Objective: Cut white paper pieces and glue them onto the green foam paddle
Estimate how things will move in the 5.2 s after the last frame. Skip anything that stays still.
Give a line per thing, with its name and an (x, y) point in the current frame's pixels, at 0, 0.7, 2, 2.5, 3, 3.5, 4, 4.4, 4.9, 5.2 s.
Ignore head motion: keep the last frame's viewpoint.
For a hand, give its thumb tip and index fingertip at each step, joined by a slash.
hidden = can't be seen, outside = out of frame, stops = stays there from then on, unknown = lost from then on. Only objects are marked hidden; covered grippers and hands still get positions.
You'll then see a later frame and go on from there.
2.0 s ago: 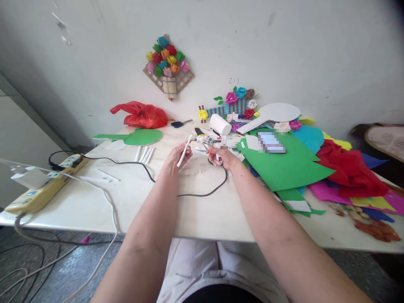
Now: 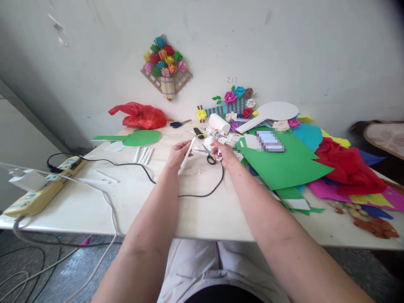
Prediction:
white rolled paper tube: (187, 156) (186, 155) (186, 154) (186, 153) (182, 152) (182, 152) (184, 153) (184, 152) (175, 148) (159, 142)
white hot glue gun: (211, 145) (213, 142) (216, 143) (215, 143) (209, 144) (208, 145) (206, 144) (209, 146) (207, 145) (186, 146)
left hand: (193, 143)/(193, 142) (190, 143)/(191, 142) (191, 142)/(191, 143) (190, 142)/(190, 143) (187, 145)/(188, 141) (187, 147)/(188, 140) (189, 148)/(190, 144) (187, 144)/(188, 141) (176, 139)/(175, 137) (160, 135)/(156, 132)
right hand: (213, 139)/(212, 145) (205, 144)/(208, 148) (206, 148)/(210, 152) (207, 148)/(211, 152) (209, 146)/(210, 152) (209, 147)/(210, 154) (208, 148)/(210, 153) (209, 145)/(211, 150) (203, 148)/(206, 151) (193, 155)/(189, 145)

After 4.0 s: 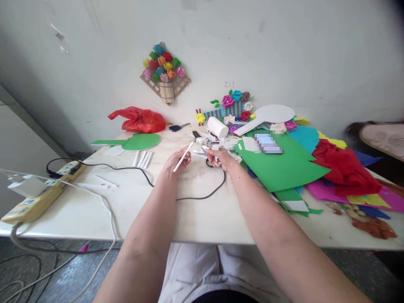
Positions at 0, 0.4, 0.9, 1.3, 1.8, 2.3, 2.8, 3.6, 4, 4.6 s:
white rolled paper tube: (183, 157) (183, 155) (174, 151) (159, 146) (166, 147) (171, 150) (175, 152) (186, 150) (188, 152) (193, 151)
white hot glue gun: (205, 148) (207, 149) (206, 148) (185, 150) (170, 147) (170, 149) (172, 146) stops
left hand: (189, 151)/(189, 148) (187, 147)/(187, 145) (175, 143)/(174, 140) (160, 139)/(155, 136) (165, 139)/(162, 137) (168, 141)/(166, 139) (172, 144)/(169, 143) (172, 140)/(178, 147) (179, 143)/(178, 147) (187, 141)/(186, 144)
right hand: (207, 151)/(209, 156) (208, 148)/(210, 153) (202, 151)/(205, 154) (192, 158)/(188, 148) (176, 150)/(172, 149) (179, 146)/(180, 150) (178, 161)/(182, 166) (196, 160)/(199, 163) (198, 161)/(201, 164) (200, 156)/(203, 157)

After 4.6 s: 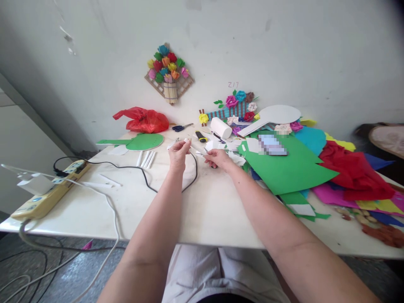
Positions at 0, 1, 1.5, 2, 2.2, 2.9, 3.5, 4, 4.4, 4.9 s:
white rolled paper tube: (196, 151) (196, 153) (196, 153) (196, 142) (196, 141) (191, 145) (194, 146) (196, 149) (193, 148) (190, 148)
left hand: (191, 141)/(189, 145) (187, 140)/(188, 146) (181, 137)/(188, 140) (188, 142)/(187, 147) (199, 147)/(196, 152) (199, 146)/(198, 152) (201, 147)/(199, 152) (202, 147)/(199, 151) (198, 146)/(194, 151) (192, 146)/(189, 150)
right hand: (203, 157)/(206, 158) (204, 157)/(206, 159) (203, 155)/(205, 156) (205, 151)/(208, 151) (205, 150)/(207, 151) (202, 153)/(205, 157) (204, 153)/(209, 157) (209, 147)/(210, 153) (218, 145)/(216, 150) (214, 161)/(216, 156)

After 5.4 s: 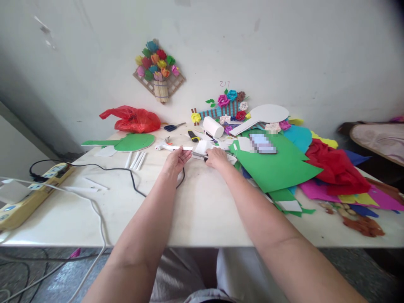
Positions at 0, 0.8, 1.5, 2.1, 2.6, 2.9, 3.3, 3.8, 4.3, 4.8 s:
white rolled paper tube: (179, 148) (173, 146) (171, 145) (172, 145) stops
black-handled scissors: (203, 156) (210, 149) (195, 153) (190, 155) stops
left hand: (183, 147)/(183, 147) (178, 144)/(176, 146) (175, 143)/(175, 144) (177, 143)/(177, 145) stops
right hand: (210, 161)/(208, 155) (210, 153)/(214, 148) (189, 149)/(193, 156) (185, 151)/(186, 159) (185, 152)/(186, 159) (185, 152)/(187, 159) (184, 153)/(188, 160) (183, 154)/(189, 161) (182, 155)/(188, 160) (184, 153)/(187, 161)

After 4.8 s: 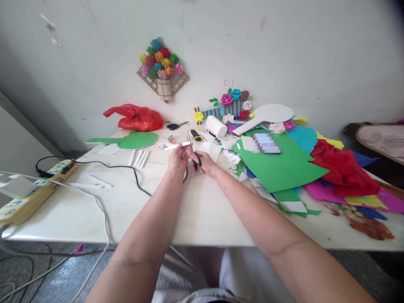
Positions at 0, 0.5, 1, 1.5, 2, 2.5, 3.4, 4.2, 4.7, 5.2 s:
white rolled paper tube: (177, 146) (178, 146) (177, 146) (178, 146) (177, 146) (189, 144) (201, 151) stops
black-handled scissors: (193, 153) (194, 153) (194, 152) (195, 152) (197, 153) (210, 148) (216, 158) stops
left hand: (181, 144)/(183, 144) (182, 145)/(184, 144) (181, 145)/(182, 144) (183, 144)/(183, 143) (182, 143)/(183, 144) (196, 147)/(193, 151) (203, 155)/(199, 157) (202, 153)/(200, 151) (203, 152)/(202, 153) (200, 149)/(198, 152)
right hand: (188, 151)/(190, 159) (187, 151)/(191, 159) (187, 152)/(192, 158) (186, 153)/(192, 159) (188, 151)/(193, 156) (206, 153)/(212, 154) (207, 146)/(203, 148) (203, 143)/(205, 150) (207, 141)/(207, 147) (210, 140)/(209, 144)

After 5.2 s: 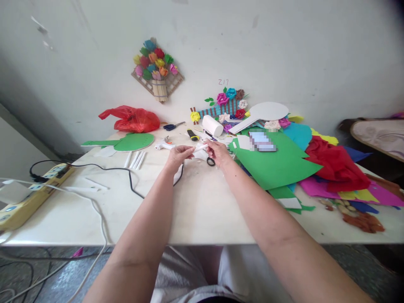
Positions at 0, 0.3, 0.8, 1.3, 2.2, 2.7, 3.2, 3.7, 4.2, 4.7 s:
white rolled paper tube: (198, 149) (197, 148) (167, 134) (130, 150) (127, 158) (126, 160) (127, 158) (128, 157) (125, 160) (125, 160)
left hand: (195, 149)/(194, 152) (193, 149)/(190, 153) (163, 137)/(163, 139) (126, 154)/(123, 155) (133, 162)/(129, 164) (133, 165)/(125, 164) (135, 158)/(124, 157) (136, 161)/(136, 162) (165, 149)/(162, 151) (179, 171)/(179, 159)
right hand: (205, 139)/(205, 144) (207, 137)/(206, 144) (200, 146)/(204, 149) (194, 152)/(197, 157) (194, 154)/(196, 159) (193, 154)/(196, 159) (192, 155)/(195, 160) (192, 156)/(194, 162) (202, 150)/(200, 146) (189, 166)/(187, 162)

